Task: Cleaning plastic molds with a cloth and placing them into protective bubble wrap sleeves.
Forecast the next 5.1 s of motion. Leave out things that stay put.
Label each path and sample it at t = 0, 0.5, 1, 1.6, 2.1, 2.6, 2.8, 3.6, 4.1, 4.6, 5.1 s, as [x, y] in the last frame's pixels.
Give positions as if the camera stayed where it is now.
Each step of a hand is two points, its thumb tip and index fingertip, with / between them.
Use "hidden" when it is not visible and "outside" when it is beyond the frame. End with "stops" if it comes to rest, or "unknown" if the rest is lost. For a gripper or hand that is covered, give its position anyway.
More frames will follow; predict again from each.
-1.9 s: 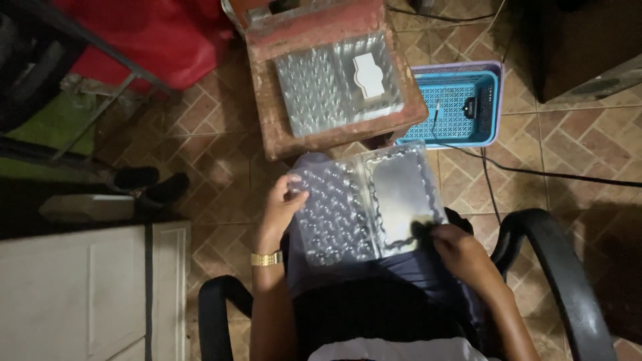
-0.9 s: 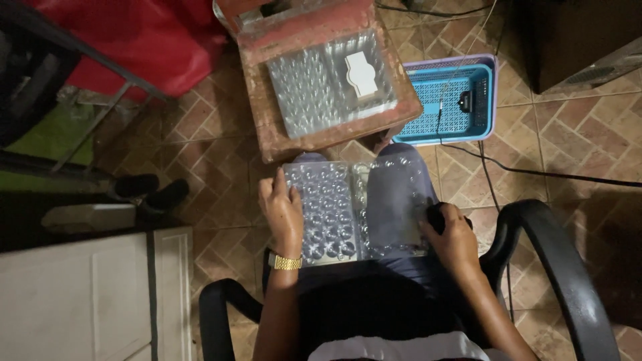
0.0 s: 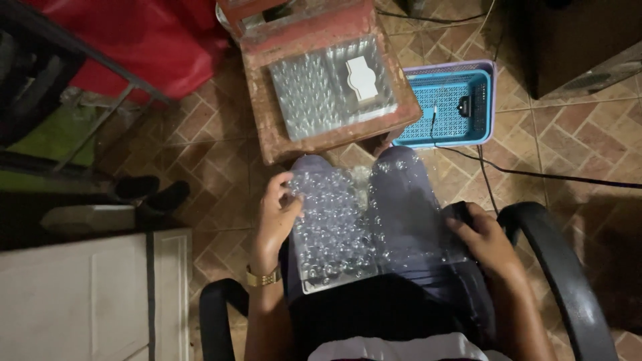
clear plastic clamshell mold: [373, 219] [366, 213] [361, 165] [372, 118] [287, 102] [325, 126] [341, 138] [363, 179] [368, 180] [362, 178] [361, 142]
black cloth: [457, 215] [449, 204] [438, 176] [446, 174] [436, 209] [441, 215] [450, 219] [421, 201] [442, 187] [453, 180] [448, 208]
left hand: [301, 198]/[292, 176] [284, 165]/[284, 137] [323, 197]/[314, 135] [393, 162]/[358, 113] [306, 152]/[277, 119] [326, 164]/[311, 133] [343, 181]/[329, 147] [375, 214]/[369, 177] [378, 214]/[374, 176] [367, 221]/[361, 200] [366, 194]/[360, 151]
right hand: [450, 222]/[457, 216] [431, 214]/[437, 207] [426, 160]/[427, 168] [447, 152]/[449, 153] [415, 213]/[434, 202] [430, 219]/[440, 212] [453, 220]/[457, 207] [436, 214]/[427, 210] [441, 194]/[437, 190] [460, 180]/[451, 171] [458, 211]/[457, 205]

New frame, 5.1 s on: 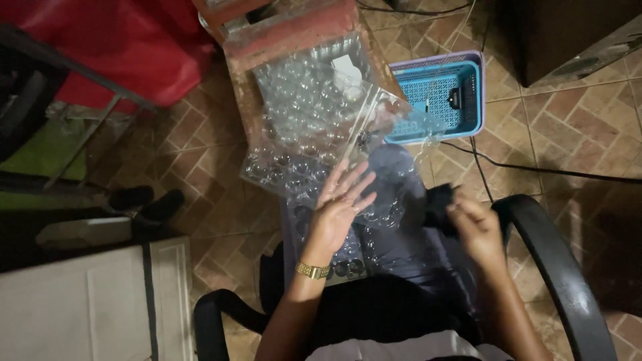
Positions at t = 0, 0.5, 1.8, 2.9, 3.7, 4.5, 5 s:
clear plastic clamshell mold: [346, 145] [367, 150] [367, 155] [364, 150] [351, 151] [353, 140] [356, 144]
black cloth: [439, 206] [377, 215] [399, 172] [398, 186] [448, 163] [396, 188] [377, 206]
left hand: [354, 197]/[346, 154] [346, 187]/[363, 155] [343, 183]/[362, 158] [330, 182]/[355, 154] [326, 200]/[346, 150] [336, 191]/[343, 145] [340, 189]/[349, 152]
right hand: [449, 208]/[448, 203] [365, 241]/[362, 217] [388, 196]/[398, 184] [386, 209]/[398, 204] [426, 177]/[442, 151] [382, 217]/[379, 191] [361, 235]/[356, 215]

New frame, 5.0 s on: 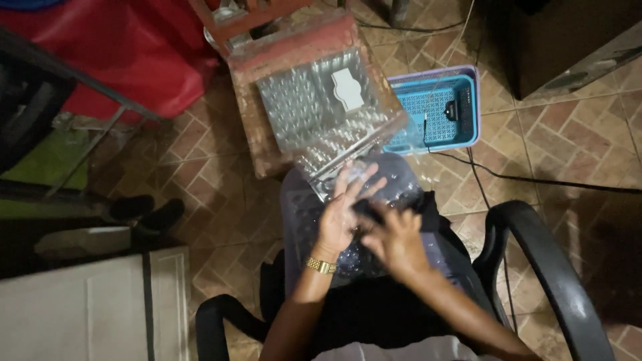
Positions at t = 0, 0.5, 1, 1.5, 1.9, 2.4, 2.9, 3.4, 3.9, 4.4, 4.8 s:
clear plastic clamshell mold: [356, 152] [360, 166] [362, 184] [364, 180] [362, 180] [364, 182] [370, 187] [367, 183] stops
black cloth: [376, 213] [384, 197] [414, 193] [401, 211] [400, 215] [422, 200] [449, 212] [504, 280] [429, 265] [430, 251] [427, 256]
left hand: [340, 195]/[349, 160] [346, 201]/[352, 176] [353, 211]/[364, 188] [358, 211]/[368, 188] [357, 212]/[367, 189] [358, 212]/[367, 188] [359, 220]/[366, 193] [361, 222]/[364, 190] stops
right hand: [361, 242]/[356, 222] [371, 220]/[373, 198] [402, 210]/[406, 198] [392, 226]/[392, 213] [392, 235]/[392, 222] [412, 212]/[415, 201] [440, 222]/[441, 208] [543, 286]/[538, 274] [448, 230]/[452, 222] [446, 230]/[446, 227] [438, 247]/[449, 254]

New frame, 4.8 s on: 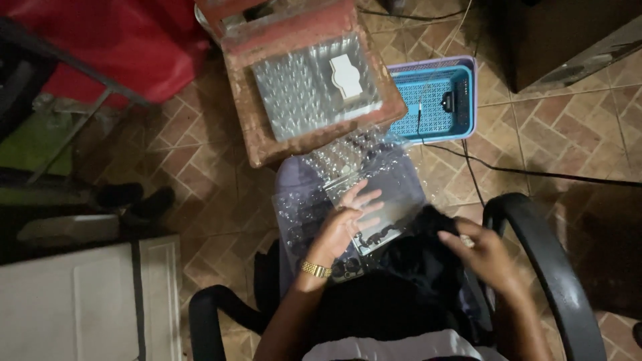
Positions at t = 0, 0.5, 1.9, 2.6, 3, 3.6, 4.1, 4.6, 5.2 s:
black cloth: [423, 246] [442, 241] [453, 239] [489, 246] [414, 211] [396, 207] [378, 207] [401, 178] [365, 203]
left hand: [361, 212]/[365, 180] [360, 213]/[361, 180] [360, 208]/[367, 182] [359, 212]/[363, 180] [362, 213]/[364, 181] [362, 216]/[367, 184] [360, 219]/[363, 184] [363, 216]/[366, 182] [359, 214]/[365, 202]
right hand: [434, 237]/[445, 244] [485, 217]/[471, 214] [475, 255]/[504, 264] [506, 245]/[512, 226] [412, 226]/[418, 212] [391, 222]/[401, 204] [370, 225]/[383, 218] [390, 192]/[403, 183] [357, 218]/[369, 203]

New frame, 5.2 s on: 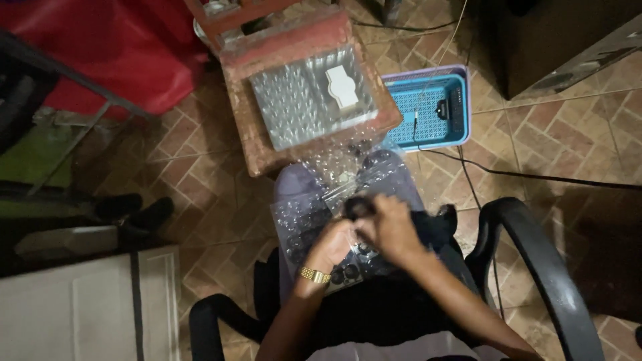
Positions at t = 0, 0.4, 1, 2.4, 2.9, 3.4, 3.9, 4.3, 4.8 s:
black cloth: [363, 210] [407, 175] [383, 222] [373, 231] [402, 220] [405, 231] [419, 226] [433, 221] [395, 234]
left hand: [357, 221]/[363, 209] [359, 227]/[363, 194] [362, 216]/[370, 199] [339, 197]/[357, 190] [335, 195]/[358, 187] [334, 195]/[355, 184] stops
right hand: [355, 225]/[366, 210] [398, 188]/[409, 182] [382, 240]/[394, 226] [373, 253]/[382, 242] [398, 238]/[410, 235] [400, 256]/[402, 238] [409, 247]/[414, 231] [428, 234]/[430, 219] [391, 258]/[392, 239]

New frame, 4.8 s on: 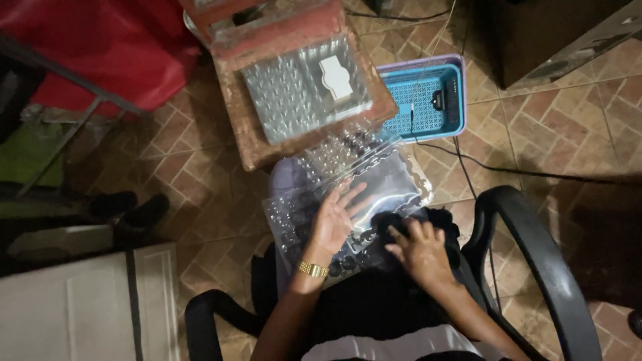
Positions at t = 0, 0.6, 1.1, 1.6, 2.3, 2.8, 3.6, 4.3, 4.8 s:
clear plastic clamshell mold: [361, 168] [361, 167] [363, 171] [376, 172] [367, 183] [370, 180] [396, 185] [400, 163] [387, 171]
black cloth: [393, 226] [410, 226] [429, 194] [453, 199] [452, 205] [450, 206] [450, 190] [446, 180] [438, 188]
left hand: [334, 190]/[350, 176] [336, 190]/[350, 177] [344, 190]/[357, 177] [352, 203]/[357, 176] [280, 170]/[298, 141] [285, 178]/[299, 148] [337, 226]/[376, 214] [384, 197]/[382, 173] [346, 211]/[380, 181]
right hand: [389, 250]/[391, 231] [406, 244]/[409, 233] [424, 208]/[427, 199] [438, 194]/[444, 190] [441, 205]/[440, 199] [441, 204]/[439, 197] [449, 183]/[450, 176] [446, 176]/[449, 163] [436, 179]/[435, 171]

